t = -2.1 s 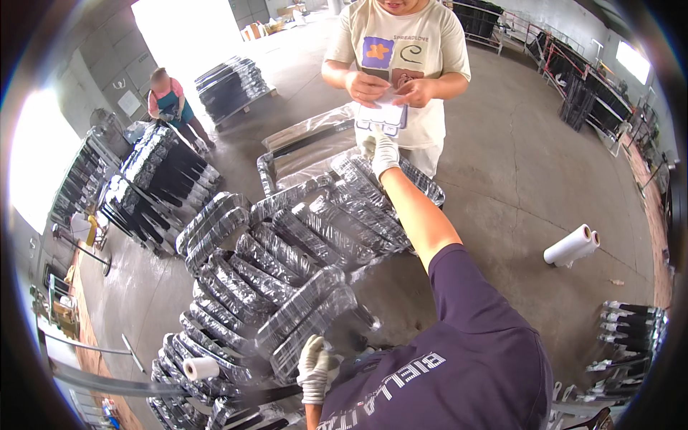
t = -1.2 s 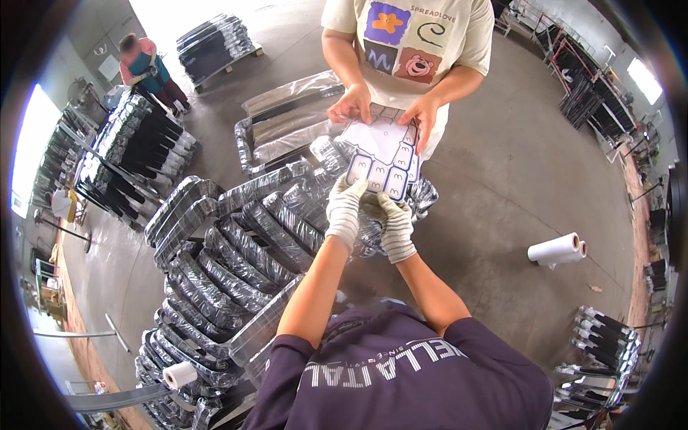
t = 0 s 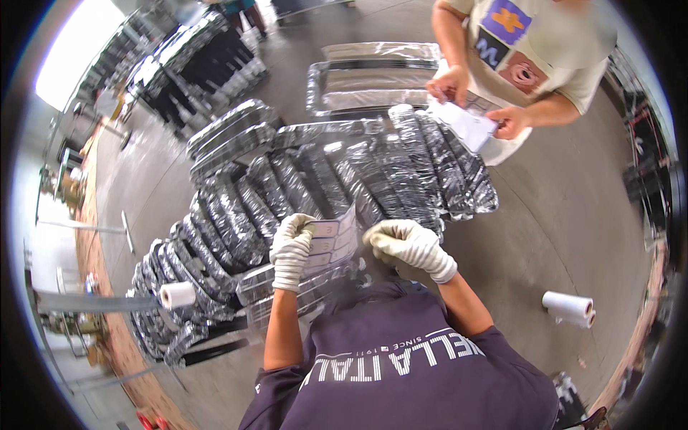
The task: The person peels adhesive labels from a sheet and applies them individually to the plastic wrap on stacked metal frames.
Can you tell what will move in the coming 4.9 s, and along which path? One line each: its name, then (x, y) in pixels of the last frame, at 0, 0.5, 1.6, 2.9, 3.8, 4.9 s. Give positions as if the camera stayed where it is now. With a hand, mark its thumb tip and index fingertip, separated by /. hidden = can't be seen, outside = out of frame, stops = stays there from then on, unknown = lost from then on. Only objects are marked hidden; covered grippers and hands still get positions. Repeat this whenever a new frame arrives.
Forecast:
sheet of blue-bordered number labels: (329, 240) (302, 231) (355, 202) (322, 253) (284, 269) (258, 416)
partly used label sheet: hidden (311, 251) (442, 169) (445, 178) hidden hidden
left hand: (312, 227)/(312, 221) (264, 231)/(265, 230) (336, 228)/(332, 220) (254, 255)/(276, 234) (245, 285)/(273, 266) (229, 396)/(220, 393)
right hand: (376, 241)/(368, 241) (340, 222)/(346, 233) (455, 168)/(456, 156) (339, 238)/(333, 234) (288, 238)/(286, 233) (242, 395)/(239, 385)

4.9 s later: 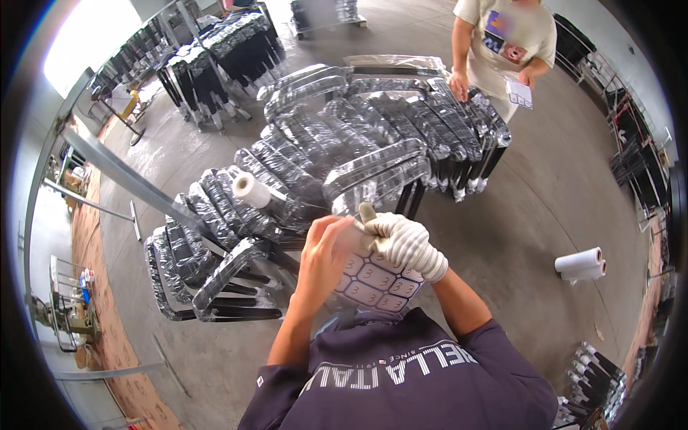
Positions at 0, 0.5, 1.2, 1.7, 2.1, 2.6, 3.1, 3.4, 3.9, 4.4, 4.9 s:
sheet of blue-bordered number labels: (376, 282) (321, 271) (378, 198) (396, 188) (396, 185) (396, 191) (398, 187) (398, 188) (392, 193) (392, 192) (379, 185)
left hand: (346, 244)/(349, 221) (306, 243)/(300, 234) (362, 177)/(358, 166) (377, 164)/(376, 155) (376, 163)/(375, 157) (377, 169)/(379, 157) (379, 168)/(383, 160) (382, 172)/(384, 162) (375, 167)/(375, 162) (375, 168)/(375, 163) (349, 171)/(346, 168)
right hand: (364, 241)/(360, 229) (325, 249)/(315, 231) (375, 177)/(373, 179) (390, 158)/(389, 166) (391, 162)/(391, 168) (386, 160)/(388, 171) (384, 155)/(382, 165) (382, 158)/(383, 159) (384, 168)/(383, 175) (383, 164)/(382, 172) (380, 156)/(376, 162)

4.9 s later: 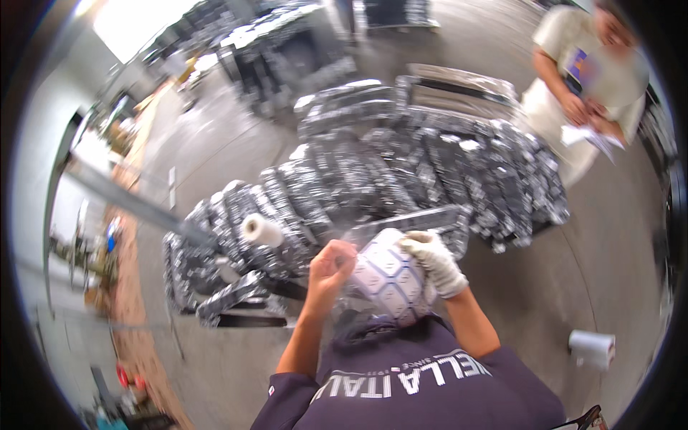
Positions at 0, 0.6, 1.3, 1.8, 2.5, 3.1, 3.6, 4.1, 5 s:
sheet of blue-bordered number labels: (390, 277) (256, 307) (189, 322) (184, 289) (190, 300) (189, 304) (198, 304) (208, 312) (206, 327)
left hand: (355, 263)/(353, 258) (215, 286)/(208, 280) (175, 281)/(171, 277) (177, 274)/(174, 269) (176, 272)/(172, 267) (166, 267)/(162, 259) (113, 336)/(79, 333) (158, 287)/(153, 267) (197, 304)/(193, 297)
right hand: (401, 244)/(396, 246) (247, 283)/(251, 284) (173, 301)/(179, 300) (170, 275)/(173, 273) (175, 285)/(177, 284) (175, 283)/(178, 281) (187, 276)/(193, 275) (195, 283)/(196, 277) (192, 303)/(195, 304)

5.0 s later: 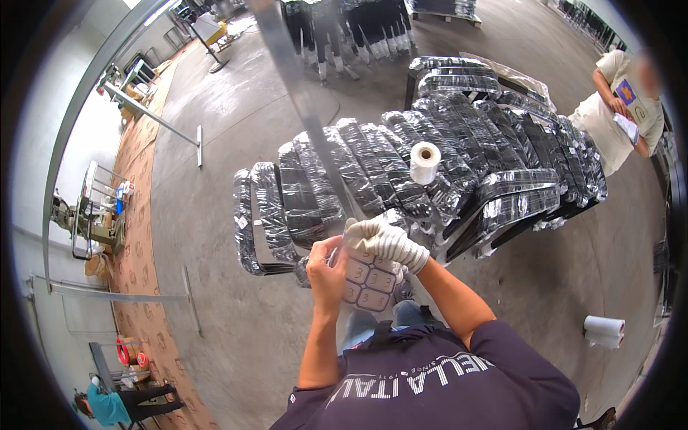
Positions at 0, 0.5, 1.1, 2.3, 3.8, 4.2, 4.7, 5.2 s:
sheet of blue-bordered number labels: (365, 277) (311, 291) (313, 286) (362, 263) (304, 277) (306, 268) (311, 269) (317, 267)
small white number label: hidden (287, 258) (254, 196) (269, 207) stops
left hand: (347, 249)/(340, 239) (292, 254)/(296, 256) (269, 201)/(268, 201) (352, 238)/(344, 212) (302, 243)/(300, 236) (307, 247)/(306, 238) (304, 228)/(299, 227) (308, 231)/(309, 229)
right hand: (350, 244)/(350, 246) (294, 259)/(300, 261) (309, 261)/(308, 260) (350, 228)/(345, 228) (306, 229)/(303, 241) (314, 225)/(313, 233) (309, 238)/(309, 243) (316, 237)/(315, 241)

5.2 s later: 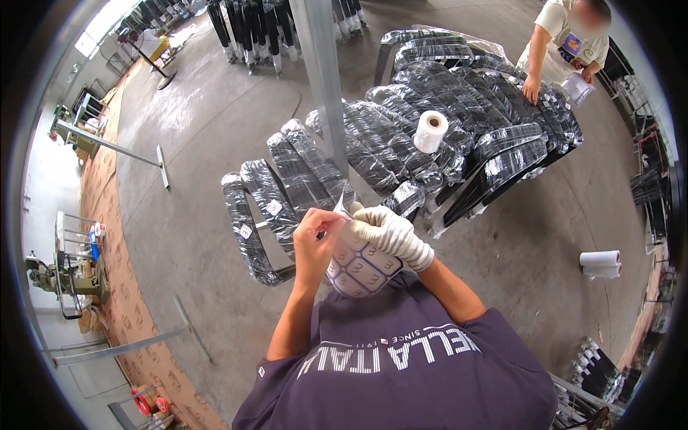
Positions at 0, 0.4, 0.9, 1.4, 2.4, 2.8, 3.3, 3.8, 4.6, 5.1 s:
sheet of blue-bordered number labels: (359, 258) (359, 257) (358, 251) (364, 240) (356, 244) (357, 243) (355, 247) (369, 231) (368, 246) (367, 236)
small white number label: (335, 220) (335, 220) (331, 214) (278, 187) (302, 187) stops
small white number label: hidden hidden hidden hidden hidden hidden hidden hidden (363, 207) (308, 182)
left hand: (341, 221)/(340, 219) (338, 218)/(338, 215) (336, 210)/(337, 207) (282, 192)/(279, 182) (295, 183)/(302, 177) (304, 186)/(303, 180) (302, 177)/(288, 162) (345, 209)/(341, 186) (364, 212)/(364, 204) (306, 179)/(310, 181)
right hand: (351, 225)/(348, 230) (350, 220)/(347, 226) (354, 223)/(347, 221) (369, 214)/(363, 215) (361, 223)/(360, 224) (363, 224)/(360, 227) (361, 229)/(356, 227) (376, 205)/(371, 207) (366, 216)/(362, 215) (379, 229)/(374, 227)

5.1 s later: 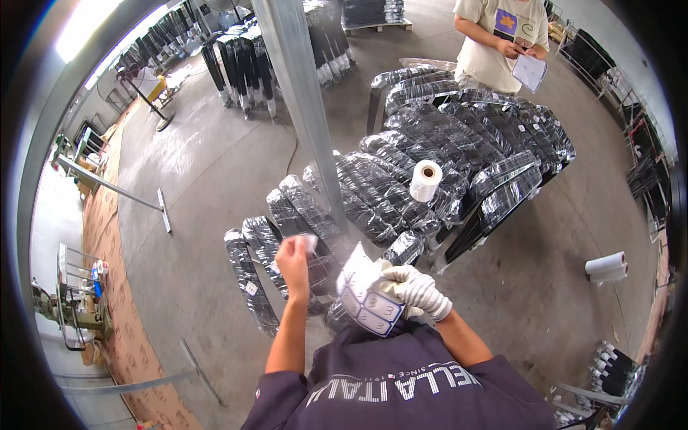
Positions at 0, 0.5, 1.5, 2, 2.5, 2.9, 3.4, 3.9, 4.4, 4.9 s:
sheet of blue-bordered number labels: (369, 293) (404, 296) (416, 278) (427, 265) (416, 266) (404, 277) (405, 277) (407, 269) (420, 275) (441, 265)
small white number label: (308, 243) (325, 223) (331, 225) stops
small white number label: hidden hidden hidden hidden hidden hidden hidden (402, 256) (406, 265) (360, 227)
left hand: (306, 240)/(310, 241) (329, 234)/(329, 228) (432, 278)/(429, 242) (420, 254)/(417, 244) (413, 254)/(406, 252) (401, 253)/(393, 256) (403, 258)/(399, 251) (406, 259)/(408, 255) (416, 260)/(420, 257) (362, 233)/(355, 221)
right hand: (380, 287)/(376, 285) (422, 289)/(417, 281) (429, 251)/(420, 250) (428, 255)/(420, 250) (422, 257)/(413, 253) (411, 269)/(406, 266) (415, 255)/(409, 258) (416, 255)/(411, 257) (423, 257)/(419, 253) (459, 250)/(458, 249)

